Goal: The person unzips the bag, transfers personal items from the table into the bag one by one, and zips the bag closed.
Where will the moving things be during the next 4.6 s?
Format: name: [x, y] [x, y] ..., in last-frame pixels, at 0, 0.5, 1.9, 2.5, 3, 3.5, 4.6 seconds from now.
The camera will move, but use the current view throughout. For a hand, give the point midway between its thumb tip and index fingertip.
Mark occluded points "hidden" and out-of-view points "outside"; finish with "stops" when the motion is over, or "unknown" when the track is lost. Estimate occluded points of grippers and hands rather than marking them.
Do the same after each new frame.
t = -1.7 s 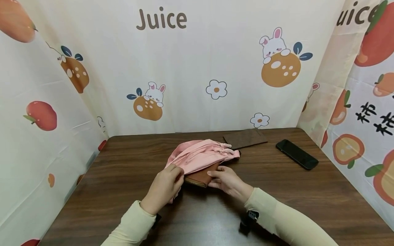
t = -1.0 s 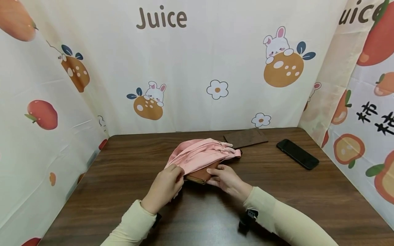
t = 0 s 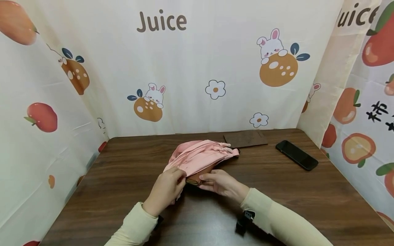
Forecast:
left hand: [184, 181] [188, 181] [192, 179] [191, 179] [192, 181] [186, 185] [183, 189]
right hand: [201, 178] [196, 176] [192, 176] [193, 178] [193, 179] [196, 183] [196, 184]

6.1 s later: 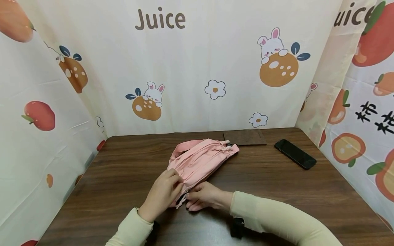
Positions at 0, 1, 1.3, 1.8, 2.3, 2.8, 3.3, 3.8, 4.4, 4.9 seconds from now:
left hand: [182, 186] [181, 186] [181, 187] [181, 188] [185, 192] [182, 194] [183, 194] [184, 194] [183, 198] [182, 197]
right hand: [184, 200] [193, 198] [196, 200] [197, 201] [197, 199] [201, 194] [204, 189] [202, 193] [200, 195] [203, 193]

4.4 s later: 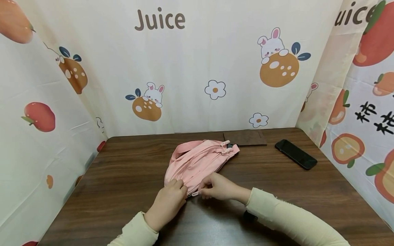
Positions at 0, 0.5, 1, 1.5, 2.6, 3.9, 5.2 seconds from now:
left hand: [183, 199] [182, 198] [179, 198] [182, 196] [181, 187] [178, 189] [177, 191]
right hand: [200, 196] [204, 193] [209, 185] [210, 186] [215, 182] [232, 169] [243, 169]

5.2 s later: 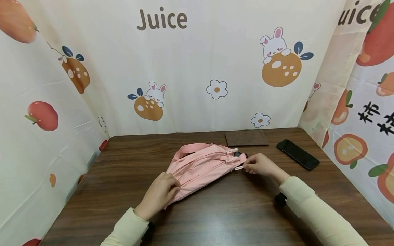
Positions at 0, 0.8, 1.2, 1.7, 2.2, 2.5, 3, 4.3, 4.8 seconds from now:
pink waist bag: [201, 169] [201, 170] [201, 170] [201, 170] [203, 167] [196, 161] [193, 168] stops
left hand: [178, 190] [179, 191] [179, 191] [179, 190] [201, 181] [215, 173] [232, 159] [234, 162] [231, 160]
right hand: [245, 169] [243, 172] [241, 166] [235, 168] stops

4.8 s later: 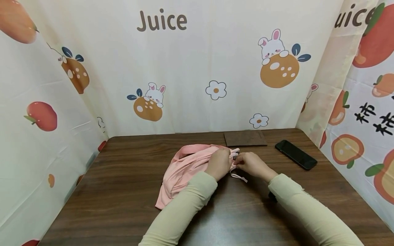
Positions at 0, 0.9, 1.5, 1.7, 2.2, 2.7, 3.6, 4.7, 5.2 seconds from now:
pink waist bag: [192, 169] [191, 169] [191, 169] [190, 168] [187, 166] [187, 166] [187, 165] [203, 170] [201, 171]
left hand: [230, 160] [228, 162] [226, 162] [222, 162] [217, 162] [215, 162] [214, 165] [205, 169] [196, 171]

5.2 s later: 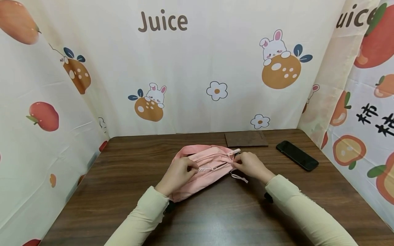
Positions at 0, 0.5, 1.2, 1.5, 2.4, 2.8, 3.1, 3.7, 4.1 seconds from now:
left hand: [197, 171] [191, 176] [180, 182] [173, 183] [158, 193] [153, 198] [148, 201] [152, 199] [156, 198]

